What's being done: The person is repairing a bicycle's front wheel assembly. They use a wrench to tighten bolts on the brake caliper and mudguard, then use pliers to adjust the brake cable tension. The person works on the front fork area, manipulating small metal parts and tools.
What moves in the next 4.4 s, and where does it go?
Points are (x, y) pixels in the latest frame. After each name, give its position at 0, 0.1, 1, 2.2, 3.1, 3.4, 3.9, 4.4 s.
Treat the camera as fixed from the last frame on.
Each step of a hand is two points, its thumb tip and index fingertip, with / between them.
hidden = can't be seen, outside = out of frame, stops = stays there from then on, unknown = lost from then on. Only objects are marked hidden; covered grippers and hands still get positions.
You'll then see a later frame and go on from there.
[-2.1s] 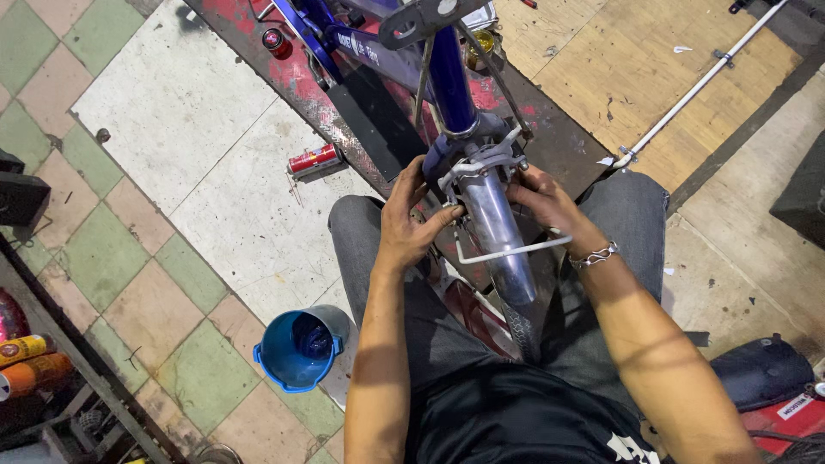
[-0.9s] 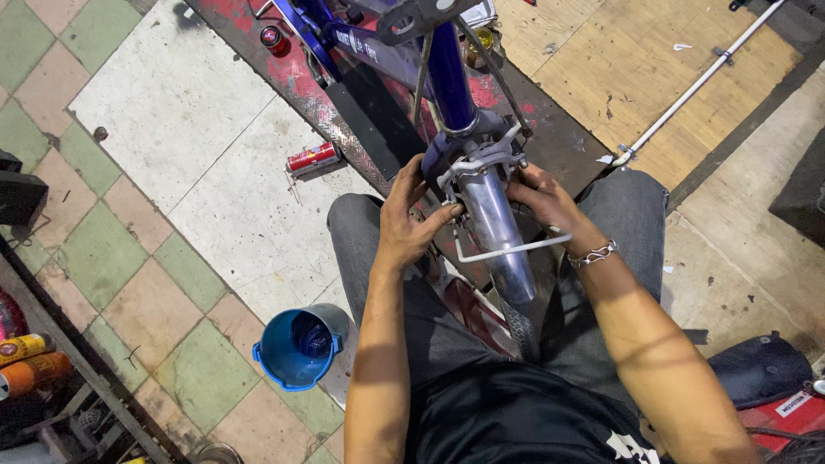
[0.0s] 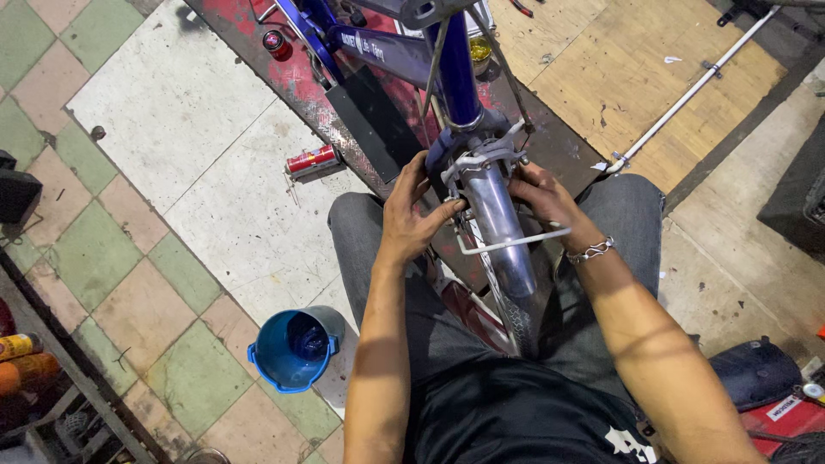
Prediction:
blue bicycle: (464, 119) (464, 118) (490, 61) (488, 55) (484, 59) (483, 60) (483, 63) (491, 56)
left hand: (465, 205)/(427, 150) (464, 205)/(426, 149) (487, 154)/(439, 113) (503, 143)/(450, 113) (506, 146)/(449, 116) (505, 146)/(448, 116) (505, 150)/(448, 118) (483, 163)/(462, 144)
right hand: (506, 181)/(494, 166) (506, 183)/(494, 168) (535, 124)/(520, 109) (540, 111)/(524, 94) (538, 114)/(522, 100) (540, 113)/(523, 100) (539, 116)/(522, 102) (634, 110)/(634, 92)

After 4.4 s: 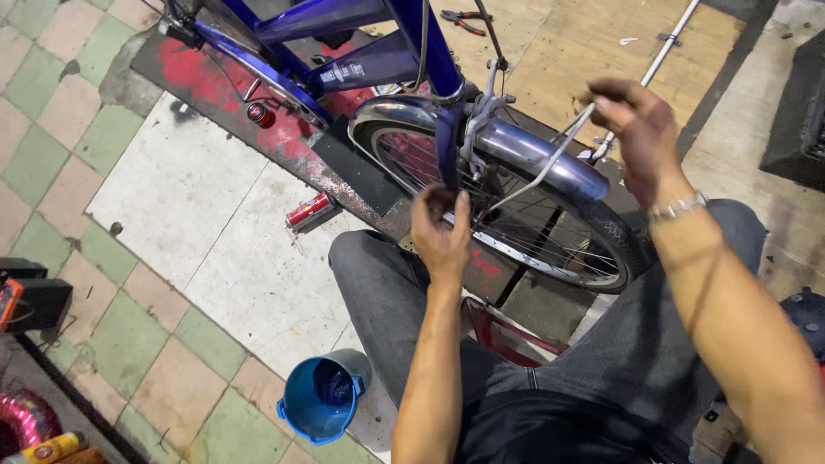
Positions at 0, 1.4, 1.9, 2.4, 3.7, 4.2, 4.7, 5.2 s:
blue bicycle: (447, 95) (442, 107) (440, 103) (432, 101) outside outside outside outside
left hand: (470, 194)/(445, 181) (488, 192)/(458, 179) (488, 193)/(455, 177) (478, 211)/(457, 195) (679, 205)/(624, 220) (652, 107)/(603, 132) (634, 70)/(579, 98) outside
right hand: (600, 104)/(593, 87) (560, 189)/(570, 173) (559, 187)/(570, 170) (549, 190)/(561, 170) (673, 176)/(649, 181) (645, 111)/(621, 125) (650, 94)/(628, 113) (645, 90)/(623, 105)

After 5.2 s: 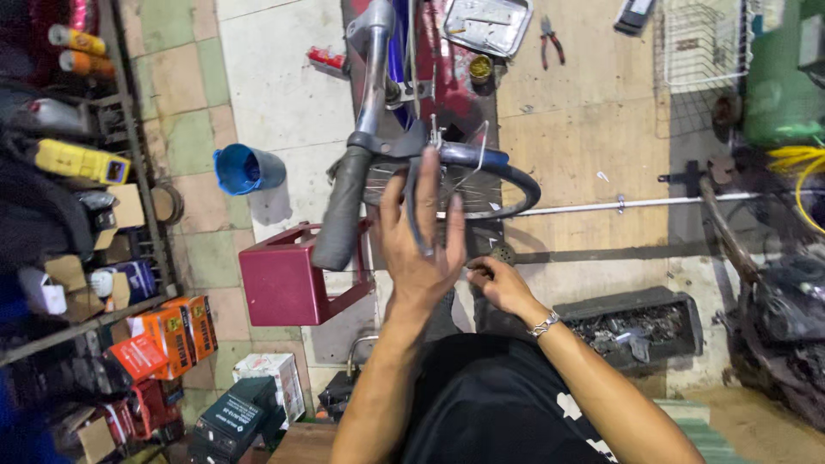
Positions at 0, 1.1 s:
left hand: (451, 200)/(439, 152) (329, 200)/(368, 188)
right hand: (469, 276)/(471, 267) (493, 261)/(490, 258)

